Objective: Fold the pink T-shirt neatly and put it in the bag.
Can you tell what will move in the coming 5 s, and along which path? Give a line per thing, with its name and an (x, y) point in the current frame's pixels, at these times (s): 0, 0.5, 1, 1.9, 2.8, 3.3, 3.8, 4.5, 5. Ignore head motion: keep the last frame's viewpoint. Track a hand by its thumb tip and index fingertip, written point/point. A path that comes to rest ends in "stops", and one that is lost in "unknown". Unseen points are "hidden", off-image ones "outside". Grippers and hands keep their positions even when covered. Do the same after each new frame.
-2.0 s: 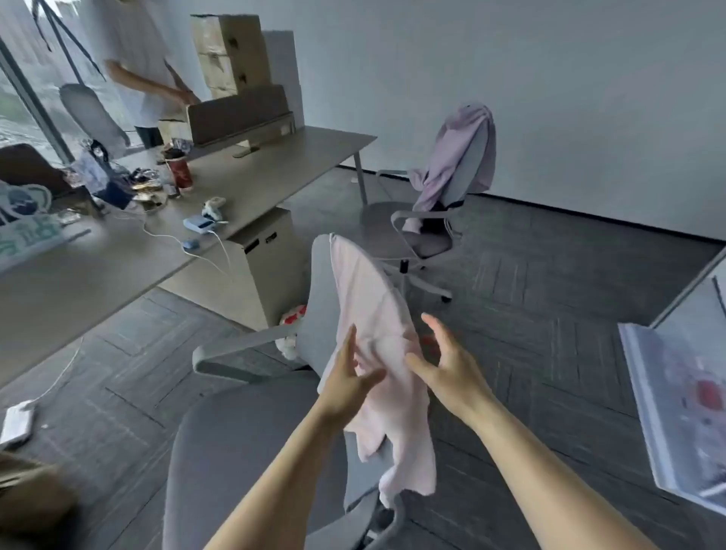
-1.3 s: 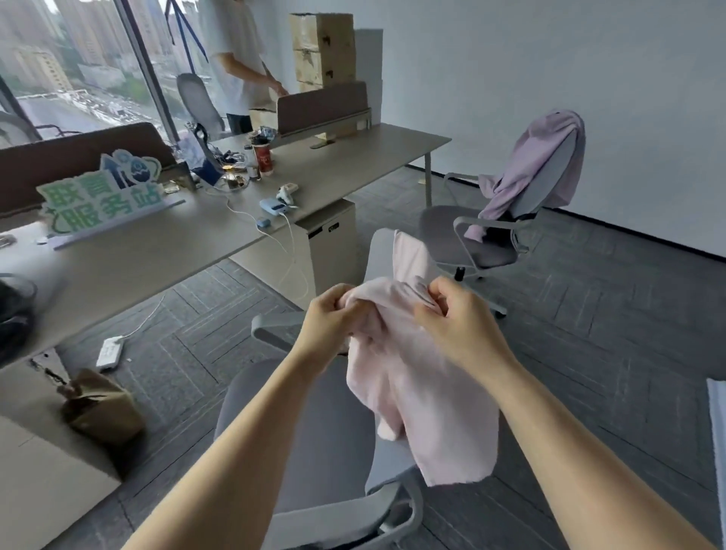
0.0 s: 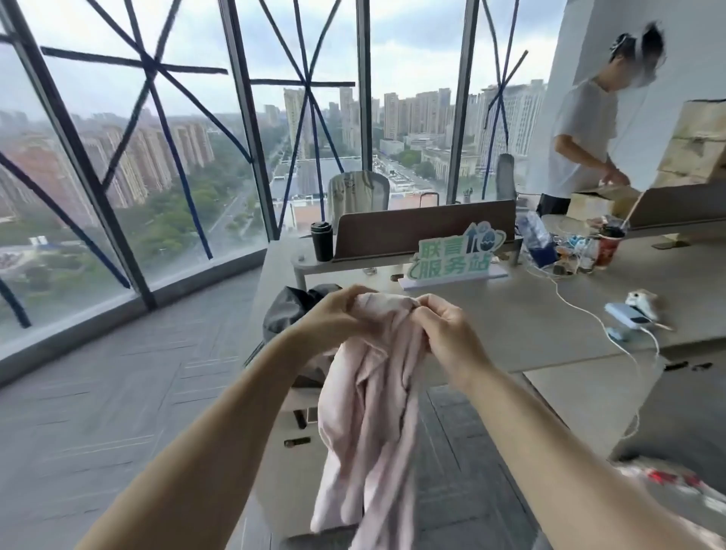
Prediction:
pink T-shirt: (372, 408) (420, 302) (418, 266) (459, 255) (464, 204) (463, 216) (461, 233) (468, 231) (463, 221)
left hand: (384, 334)/(384, 307) (402, 246)/(397, 254) (426, 212)/(421, 214) (425, 207)/(424, 210) (416, 145)/(417, 147) (421, 181)/(426, 177) (455, 192)/(451, 195) (457, 196)/(456, 201) (456, 176)/(451, 178)
right hand: (412, 314)/(410, 322) (440, 239)/(440, 230) (425, 219)/(420, 222) (471, 213)/(476, 204) (490, 134)/(491, 130) (481, 176)/(483, 172) (451, 191)/(453, 182) (464, 179)/(470, 182) (468, 167)/(469, 162)

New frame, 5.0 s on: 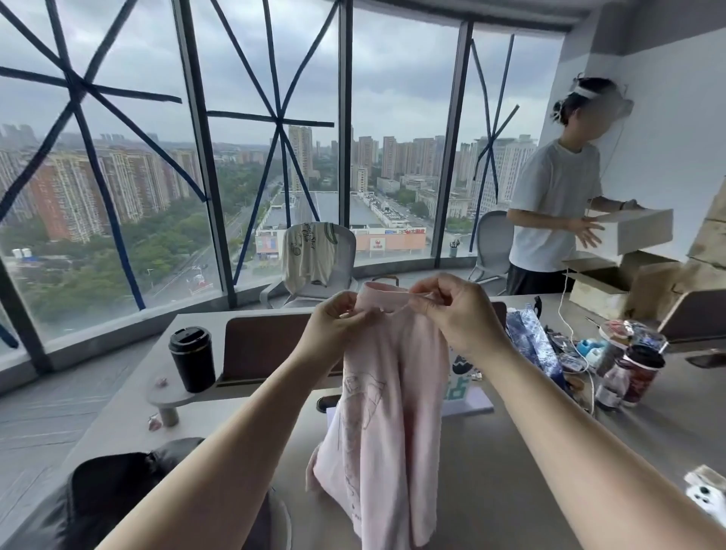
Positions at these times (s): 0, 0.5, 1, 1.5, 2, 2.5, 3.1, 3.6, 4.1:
pink T-shirt: (391, 420) (403, 392) (397, 394) (395, 400) (405, 394) (421, 425) (443, 479) (489, 489) (462, 487)
left hand: (383, 316)/(378, 312) (381, 283)/(368, 292) (374, 283)/(360, 296) (371, 399)/(364, 395) (342, 380)/(329, 399) (345, 411)/(318, 411) (361, 432)/(353, 445) (402, 441)/(390, 455) (393, 439)/(385, 451)
right hand: (406, 301)/(408, 295) (425, 258)/(416, 244) (403, 283)/(402, 255) (416, 244)/(409, 242) (502, 235)/(495, 239) (556, 300)/(558, 310) (547, 401)/(546, 393) (556, 404)/(549, 401) (534, 439)/(537, 428)

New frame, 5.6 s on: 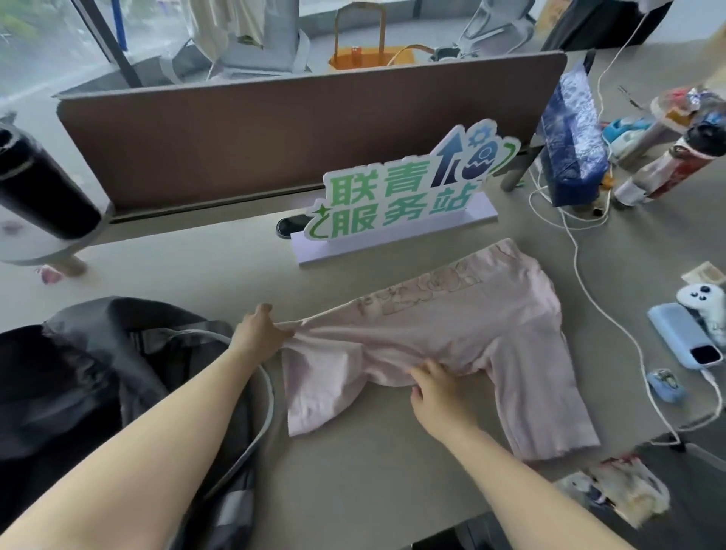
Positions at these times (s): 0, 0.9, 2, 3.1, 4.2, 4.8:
pink T-shirt: (425, 329) (424, 350) (405, 378) (378, 407) (406, 373) (454, 379)
left hand: (292, 331)/(267, 308) (308, 373)/(301, 378) (290, 405)/(294, 410) (307, 447)/(341, 425) (447, 405)/(450, 385) (507, 322)/(546, 319)
right hand: (418, 390)/(407, 376) (386, 415)/(400, 439) (350, 443)/(342, 433) (340, 492)/(340, 506) (574, 420)/(583, 425) (564, 425)/(558, 415)

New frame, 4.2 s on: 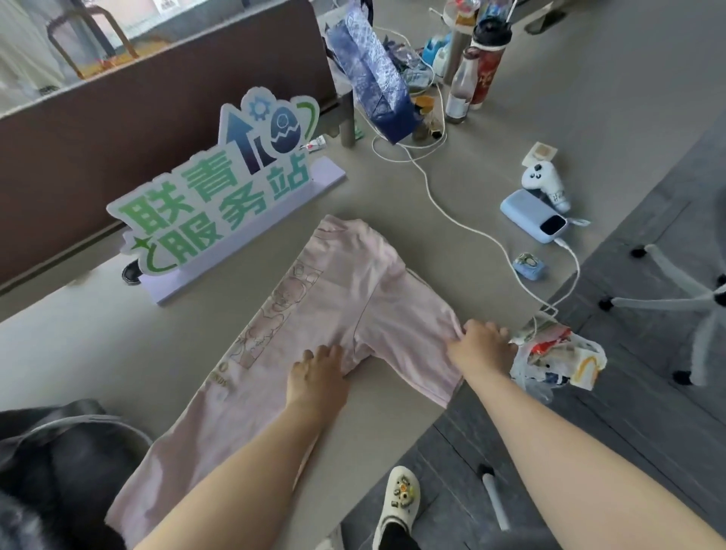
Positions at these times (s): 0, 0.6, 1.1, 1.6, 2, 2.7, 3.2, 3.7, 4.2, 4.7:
pink T-shirt: (289, 363) (331, 348) (339, 335) (339, 328) (331, 332) (329, 329) (328, 329) (346, 328) (337, 325) (324, 348)
left hand: (336, 375)/(339, 354) (367, 273)/(402, 254) (380, 266)/(389, 259) (380, 266)/(396, 259) (367, 243)/(371, 242) (347, 239)/(321, 228) (343, 232)/(342, 218) (385, 249)/(405, 247) (373, 234)/(375, 235) (351, 306)/(352, 290)
right hand: (455, 334)/(467, 334) (439, 344)/(430, 337) (468, 330)/(465, 320) (416, 302)/(435, 294) (444, 324)/(459, 326) (460, 311)/(466, 309) (457, 305)/(462, 303) (453, 307)/(458, 303) (470, 290)/(473, 302) (414, 314)/(412, 310)

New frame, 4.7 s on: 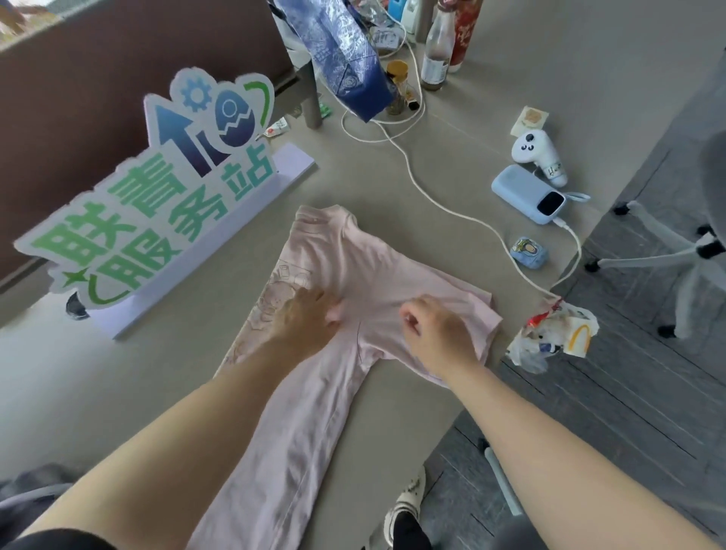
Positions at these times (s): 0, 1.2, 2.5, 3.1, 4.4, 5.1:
pink T-shirt: (312, 374) (281, 370) (262, 394) (263, 390) (263, 422) (254, 462)
left hand: (337, 319)/(337, 300) (360, 350)/(360, 330) (321, 316)/(302, 306) (311, 319)/(321, 323) (166, 486)/(162, 467) outside/(152, 495)
right hand: (410, 326)/(407, 321) (463, 315)/(470, 320) (340, 253)/(320, 242) (336, 229)/(354, 245) (319, 432)/(321, 426) outside

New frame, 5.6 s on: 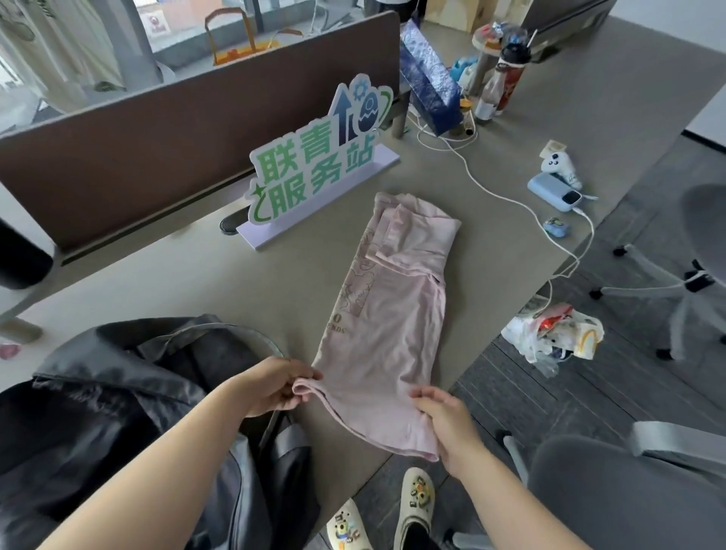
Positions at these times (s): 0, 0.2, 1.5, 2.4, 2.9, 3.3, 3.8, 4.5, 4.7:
pink T-shirt: (391, 323) (398, 290) (400, 283) (395, 300) (398, 276) (398, 279) (351, 273) (106, 490) (119, 503)
left hand: (311, 377)/(322, 381) (318, 333)/(331, 334) (348, 360)/(352, 334) (351, 313)/(343, 324) (359, 228)/(358, 235) (375, 257)/(354, 264) (312, 264)/(308, 266) (41, 508)/(24, 523) (45, 543)/outside
right hand: (415, 407)/(408, 395) (426, 361)/(420, 360) (401, 374)/(407, 351) (442, 330)/(446, 336) (438, 245)/(438, 236) (429, 259)/(442, 265) (378, 250)/(379, 246) (116, 426)/(106, 428) (144, 450)/(124, 437)

